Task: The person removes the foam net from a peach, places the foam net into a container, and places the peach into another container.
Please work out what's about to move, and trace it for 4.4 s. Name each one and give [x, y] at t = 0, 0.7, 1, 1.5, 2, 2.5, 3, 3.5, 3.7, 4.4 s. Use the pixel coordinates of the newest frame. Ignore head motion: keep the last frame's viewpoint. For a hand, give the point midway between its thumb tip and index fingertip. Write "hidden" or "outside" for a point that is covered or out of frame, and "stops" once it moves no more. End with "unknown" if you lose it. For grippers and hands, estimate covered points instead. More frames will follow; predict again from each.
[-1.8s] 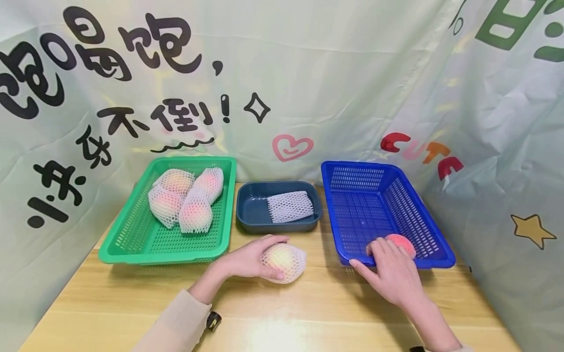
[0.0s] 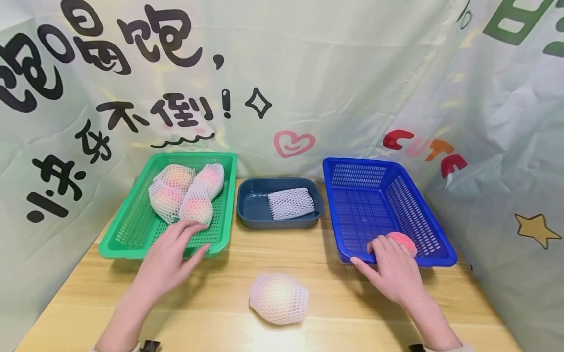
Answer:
yellow peach: [279, 297] [279, 297] [279, 297] [279, 297] [279, 297] [279, 297] [279, 297] [277, 299] [276, 299] [284, 281]
white foam net: [279, 298] [279, 298] [279, 298] [279, 298] [279, 298] [279, 298] [279, 298] [275, 299] [274, 299] [281, 281]
left hand: [210, 239] [201, 259] stops
right hand: [367, 259] [366, 260] [366, 259] [366, 248] [343, 248] [308, 266] [283, 288] [274, 297] [273, 297] [284, 278]

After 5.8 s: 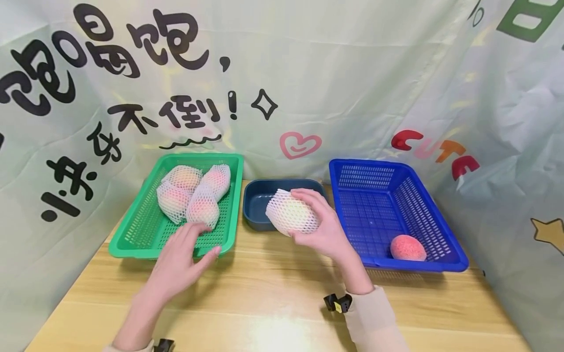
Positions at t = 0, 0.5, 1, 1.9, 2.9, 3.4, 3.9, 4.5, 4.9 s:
yellow peach: [295, 216] [296, 215] [293, 218] [286, 214] [278, 204] [278, 206] [282, 207] [286, 208] [288, 207]
white foam net: [293, 214] [293, 213] [290, 216] [286, 214] [277, 205] [278, 206] [281, 208] stops
left hand: [219, 239] [262, 202] [288, 204] [284, 204] [272, 195] [274, 196] [280, 199] stops
right hand: [294, 215] [296, 216] [292, 221] [303, 205] [308, 208] [305, 208] stops

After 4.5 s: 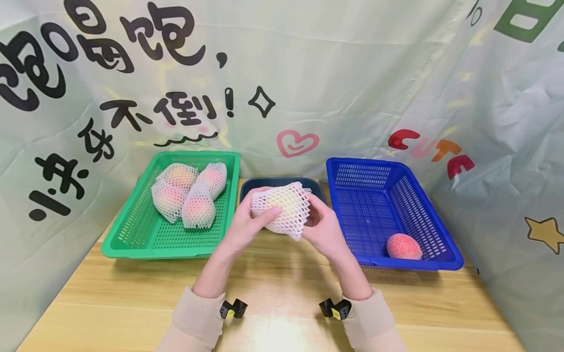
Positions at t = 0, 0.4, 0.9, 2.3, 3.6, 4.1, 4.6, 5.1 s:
yellow peach: [284, 207] [287, 206] [292, 205] [298, 202] [351, 193] [378, 223] [366, 237] [361, 241]
white foam net: [281, 208] [282, 208] [281, 207] [280, 204] [258, 191] [268, 191] [285, 190] [290, 201]
left hand: [281, 200] [281, 200] [279, 200] [271, 197] [246, 184] [257, 184] [276, 186] [279, 192]
right hand: [297, 211] [301, 210] [308, 207] [311, 202] [365, 193] [391, 219] [372, 233] [365, 239]

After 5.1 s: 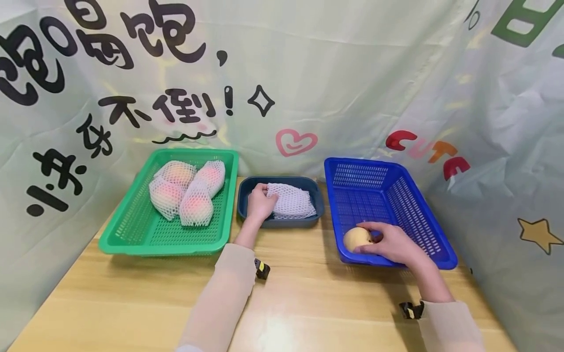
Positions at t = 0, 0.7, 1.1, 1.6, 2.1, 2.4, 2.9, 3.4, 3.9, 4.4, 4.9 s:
white foam net: [288, 199] [289, 198] [285, 200] [284, 200] [277, 202] stops
left hand: [277, 191] [274, 197] [275, 198] [276, 189] [275, 179] [254, 178] [216, 184] [196, 188] [203, 197] [205, 203] [206, 205]
right hand: [362, 239] [362, 234] [361, 234] [363, 232] [370, 229] [371, 234] [374, 244] [373, 256] stops

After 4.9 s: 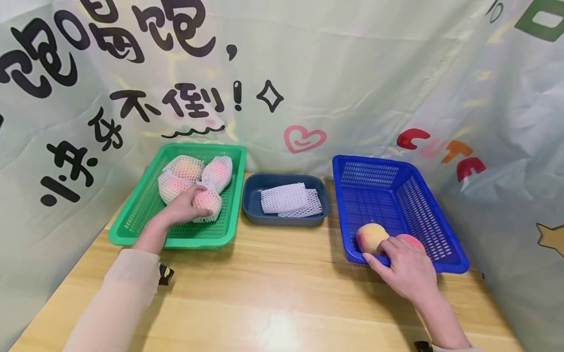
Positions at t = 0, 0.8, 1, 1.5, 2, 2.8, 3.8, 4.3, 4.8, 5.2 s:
pink peach in white foam net: [206, 203] [203, 194] [201, 187] [203, 182] [230, 192] [278, 235] [282, 249] [277, 251] stops
left hand: [213, 201] [207, 189] [204, 184] [209, 180] [238, 192] [288, 239] [289, 251] [287, 245] [284, 237] [257, 227]

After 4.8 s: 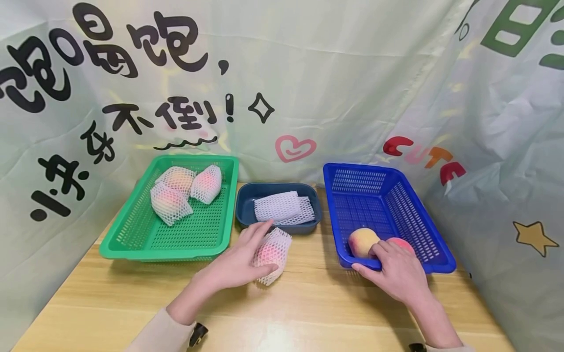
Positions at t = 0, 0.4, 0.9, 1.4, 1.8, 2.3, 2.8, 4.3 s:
left hand: [278, 243] [252, 234] [213, 237] [203, 256] stops
right hand: [370, 268] [370, 267] [370, 267] [370, 267] [370, 266] [373, 252] [341, 236] [263, 253]

